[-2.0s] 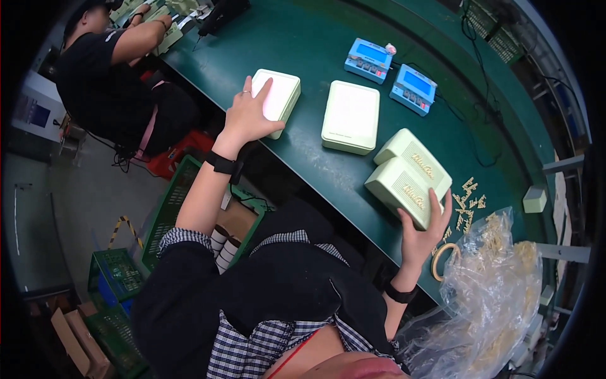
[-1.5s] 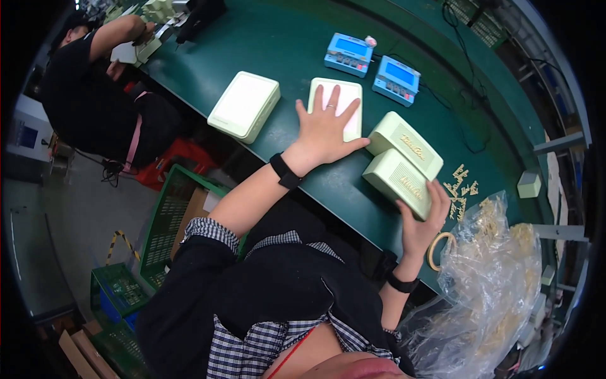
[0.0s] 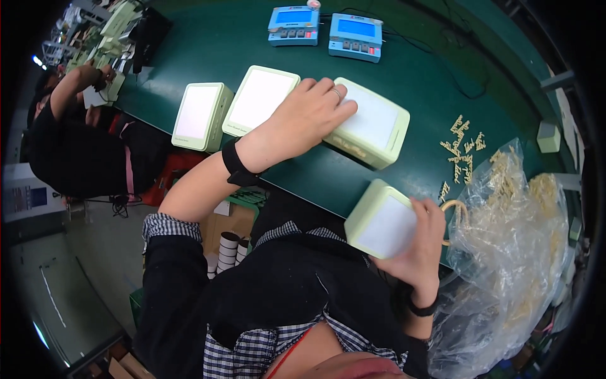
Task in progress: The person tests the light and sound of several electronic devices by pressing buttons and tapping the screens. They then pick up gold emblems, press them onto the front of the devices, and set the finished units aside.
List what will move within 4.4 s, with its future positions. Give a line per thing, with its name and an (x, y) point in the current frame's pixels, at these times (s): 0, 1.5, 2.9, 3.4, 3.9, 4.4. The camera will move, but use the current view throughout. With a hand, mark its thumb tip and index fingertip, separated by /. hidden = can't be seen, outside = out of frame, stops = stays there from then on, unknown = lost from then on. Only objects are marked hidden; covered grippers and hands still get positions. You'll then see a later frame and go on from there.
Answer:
pale green light-panel speaker: (259, 100) (259, 100) (266, 132) (328, 152) (340, 153) (407, 162)
pale green light-panel speaker: (367, 123) (346, 114) (355, 95) stops
pale green light-panel speaker: (383, 220) (425, 97) stops
left hand: (322, 126)/(345, 103) (311, 119)/(374, 92) (240, 137)/(254, 100) (324, 185)/(317, 105) (341, 197)/(330, 112) (218, 119)/(188, 96)
right hand: (381, 250)/(411, 199) (410, 102)/(450, 83) (300, 172)/(337, 124) (328, 196)/(339, 134) (356, 195)/(348, 147) (435, 205)/(419, 154)

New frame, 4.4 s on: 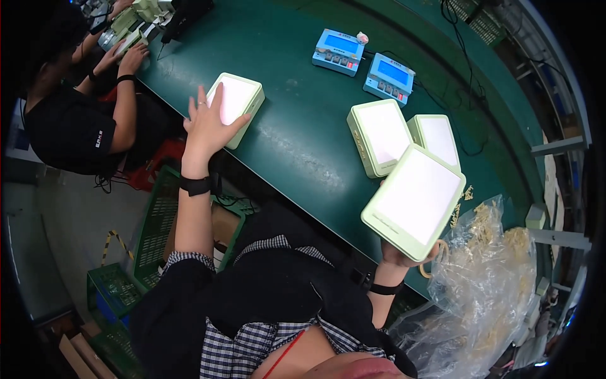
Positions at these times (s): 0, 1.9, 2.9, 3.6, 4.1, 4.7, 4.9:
pale green light-panel speaker: (233, 108) (303, 117) stops
pale green light-panel speaker: (414, 201) (419, 219) (400, 247) (389, 239) (399, 254) (468, 214) (509, 188)
white speaker with black disc: hidden hidden hidden (167, 189) (234, 102) (257, 92) (253, 87)
white speaker with black disc: hidden hidden hidden hidden (238, 125) (241, 105) (243, 95)
left hand: (245, 117)/(223, 83) (215, 130)/(201, 110) (220, 243)/(214, 247) (144, 203)/(151, 161) (238, 79)/(259, 81) (260, 118)/(226, 79) (247, 112)/(223, 70)
right hand: (430, 241)/(421, 196) (435, 211)/(406, 178) (417, 257)/(402, 215) (412, 256)/(392, 207) (424, 261)/(404, 222) (489, 235)/(481, 212) (530, 195)/(522, 179)

